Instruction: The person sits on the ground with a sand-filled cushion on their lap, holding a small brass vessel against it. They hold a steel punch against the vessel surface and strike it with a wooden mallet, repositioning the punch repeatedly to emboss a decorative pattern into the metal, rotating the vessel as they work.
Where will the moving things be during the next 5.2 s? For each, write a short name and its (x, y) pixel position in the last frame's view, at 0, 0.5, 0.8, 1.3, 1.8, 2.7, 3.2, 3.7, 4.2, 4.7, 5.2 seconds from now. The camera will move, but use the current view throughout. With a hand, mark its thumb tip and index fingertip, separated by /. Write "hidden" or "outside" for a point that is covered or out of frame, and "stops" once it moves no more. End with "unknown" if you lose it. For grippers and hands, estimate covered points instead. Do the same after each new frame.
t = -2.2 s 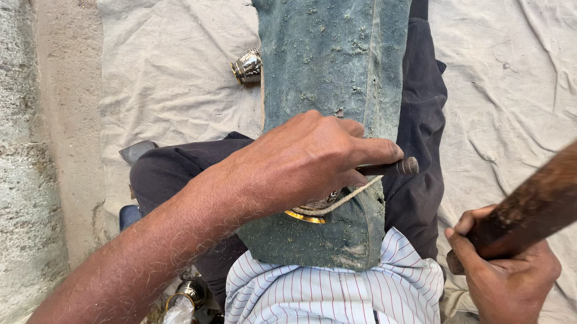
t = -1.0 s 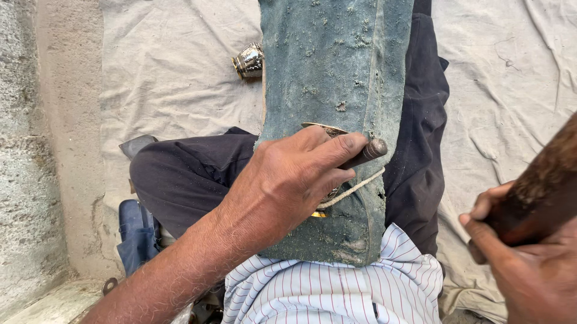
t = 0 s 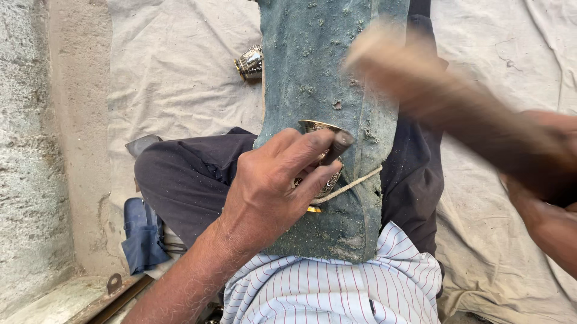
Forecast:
steel punch: (335, 149) (341, 148) (334, 153) (333, 150) (362, 172) (379, 177) (373, 202) (361, 168) (367, 168) (366, 172) (364, 173)
wooden mallet stick: (464, 117) (446, 98) (513, 89) (450, 121) (511, 197) (460, 218) (427, 248) (497, 207) (460, 193) (429, 200) (434, 207)
engraved brass vessel: (320, 168) (318, 168) (318, 167) (316, 165) (313, 158) (311, 158) (313, 158) (311, 154) stops
left hand: (336, 169)/(334, 137) (338, 168)/(339, 133) (336, 170)/(331, 140) (335, 169)/(331, 139) (340, 191)/(360, 158) (344, 176)/(379, 167) (358, 179)/(392, 184) (343, 185)/(351, 159) (343, 182)/(363, 154) stops
right hand: (509, 173)/(520, 134) (467, 164)/(474, 120) (482, 172)/(472, 134) (496, 185)/(484, 132) (451, 231)/(462, 199) (415, 265)/(433, 250) (400, 266)/(421, 254) (423, 263)/(438, 232) (435, 250)/(462, 234) (437, 248)/(458, 235) (431, 255)/(456, 235)

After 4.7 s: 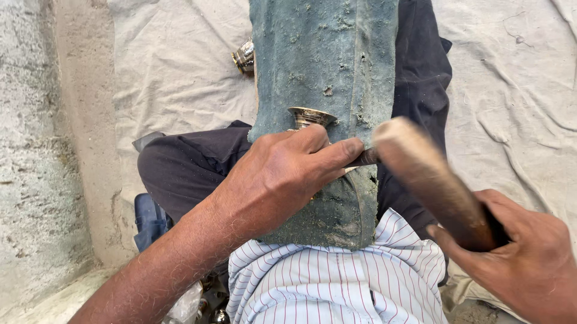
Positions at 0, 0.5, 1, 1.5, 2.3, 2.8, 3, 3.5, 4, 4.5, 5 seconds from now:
steel punch: (362, 158) (360, 160) (203, 145) (205, 153) (355, 128) (360, 134) (357, 130) (305, 144) (365, 154) stops
wooden mallet stick: (435, 187) (440, 193) (515, 268) (505, 273) (526, 125) outside (495, 128) (521, 239) (548, 224) (539, 159) (556, 165)
engraved brass vessel: (307, 144) (307, 142) (309, 152) (309, 152) (319, 158) (320, 158) (318, 157) (320, 155) (320, 144) stops
left hand: (339, 173)/(359, 140) (339, 172)/(360, 141) (228, 161)/(212, 140) (220, 169)/(209, 151) (349, 154)/(356, 112) (347, 159)/(351, 124) (348, 151)/(351, 121) (313, 166)/(309, 136) (347, 175)/(362, 135) (355, 175)/(368, 132) (354, 180)/(366, 136)
right hand: (444, 236)/(467, 221) (437, 242)/(464, 222) (449, 252)/(478, 234) (430, 258)/(448, 247) (486, 189)/(500, 172) (526, 169)/(537, 137) (516, 180)/(530, 157) (449, 230)/(469, 222) (469, 234)/(487, 210) (515, 220)/(557, 153) (517, 227)/(543, 182)

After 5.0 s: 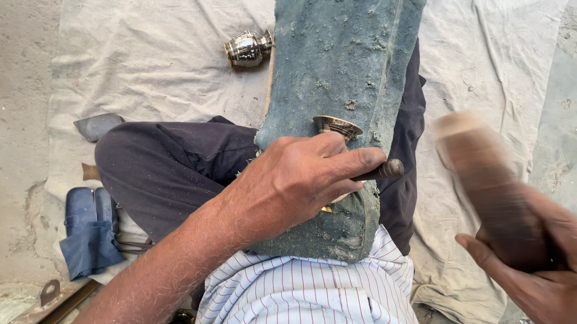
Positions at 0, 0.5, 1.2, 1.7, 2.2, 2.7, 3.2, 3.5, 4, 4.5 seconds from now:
steel punch: (379, 171) (368, 155) (374, 166) (369, 169) (380, 169) (379, 189) (366, 152) (373, 157) stops
wooden mallet stick: (494, 193) (535, 180) (527, 133) (444, 175) (504, 194) (534, 207) (541, 239) (532, 153) (497, 188) (497, 183)
engraved brass vessel: (330, 155) (331, 162) (330, 160) (330, 159) (331, 160) (334, 159) (336, 165) stops
left hand: (357, 193)/(381, 154) (357, 182)/(370, 139) (357, 189)/(371, 152) (356, 192)/(380, 152) (362, 189)/(385, 149) (358, 188)/(385, 167) (355, 181)/(365, 140) (360, 182)/(375, 138) stops
right hand: (463, 242)/(483, 206) (459, 236)/(486, 193) (464, 218)/(471, 170) (457, 218)/(464, 166) (478, 243)/(495, 230) (479, 241)/(512, 229) (483, 236)/(505, 214) (501, 217)/(517, 212) (501, 228)/(521, 224) (502, 224)/(523, 198)

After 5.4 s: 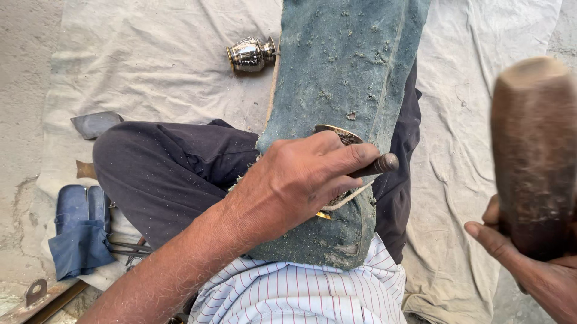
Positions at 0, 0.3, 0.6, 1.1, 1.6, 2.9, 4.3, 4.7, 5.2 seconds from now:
wooden mallet stick: (536, 162) (482, 187) (516, 176) (476, 191) (550, 209) (543, 208) (478, 188) (538, 234) (503, 188)
right hand: (469, 236)/(486, 229) (473, 221)/(481, 195) (473, 221)/(482, 212) (469, 225)/(477, 218) (471, 248)/(486, 227) (470, 218)/(504, 192) (471, 226)/(478, 201) (480, 217)/(504, 216) (478, 226)/(491, 224)

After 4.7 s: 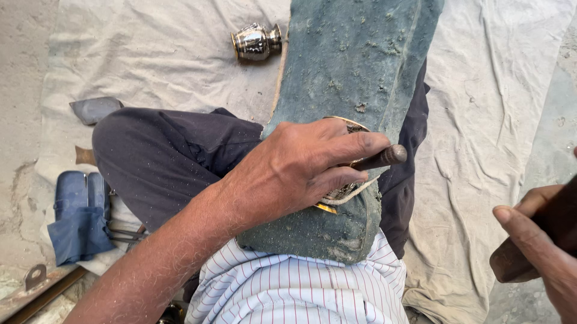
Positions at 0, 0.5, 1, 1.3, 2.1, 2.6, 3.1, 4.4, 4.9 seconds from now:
steel punch: (379, 159) (379, 162) (374, 151) (380, 157) (364, 140) (375, 150) (379, 147) (386, 157) (388, 157)
wooden mallet stick: (541, 234) (508, 187) (554, 164) (542, 151) (508, 229) (529, 205) (530, 248) (556, 195) (514, 182)
left hand: (360, 184)/(387, 144) (361, 183)/(391, 146) (363, 182)/(375, 136) (365, 184)/(381, 140) (362, 164)/(373, 120) (362, 177)/(381, 135) (367, 176)/(386, 132) (370, 181)/(395, 139) (368, 183)/(393, 141)
right hand: (483, 215)/(507, 215) (480, 224)/(493, 222) (484, 222)/(504, 228) (479, 233)/(497, 220) (481, 208)/(513, 177) (457, 223)/(501, 174) (515, 207)/(527, 214) (484, 238)/(502, 233) (477, 221)/(495, 213)

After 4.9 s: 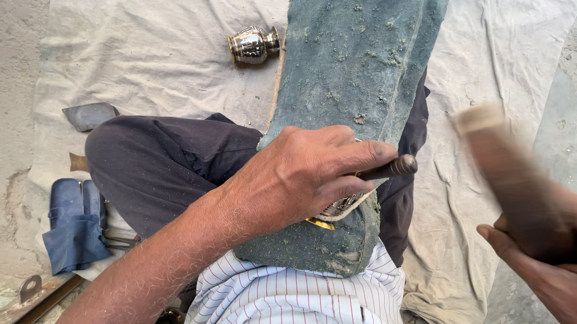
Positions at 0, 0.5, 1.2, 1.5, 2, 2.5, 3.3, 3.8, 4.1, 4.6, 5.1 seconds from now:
steel punch: (388, 168) (386, 165) (388, 164) (390, 164) (390, 165) (388, 168) (379, 166) (385, 182) (384, 189) (315, 132) (347, 147)
wooden mallet stick: (514, 187) (532, 175) (558, 201) (555, 160) (557, 164) (565, 227) (561, 180) (542, 160) (561, 227) (437, 207) (388, 206)
engraved brass vessel: (336, 186) (336, 185) (336, 185) (336, 185) (336, 185) (335, 186) (339, 178) (339, 173) (338, 174) (330, 180) (327, 183)
left hand: (367, 194)/(393, 152) (366, 191)/(392, 148) (369, 189)/(395, 147) (370, 190)/(393, 146) (371, 192)/(392, 151) (372, 190)/(398, 150) (365, 195)/(379, 150) (361, 203)/(382, 167) (363, 203)/(381, 174) (326, 161)/(321, 118) (343, 178)/(350, 134)
right hand: (477, 226)/(495, 218) (492, 232)/(519, 207) (496, 222)/(528, 192) (497, 214)/(527, 169) (482, 221)/(497, 200) (499, 208)/(534, 172) (494, 211)/(519, 200) (494, 221)/(512, 237) (504, 221)/(540, 191) (412, 204)/(423, 189) (373, 204)/(379, 191)

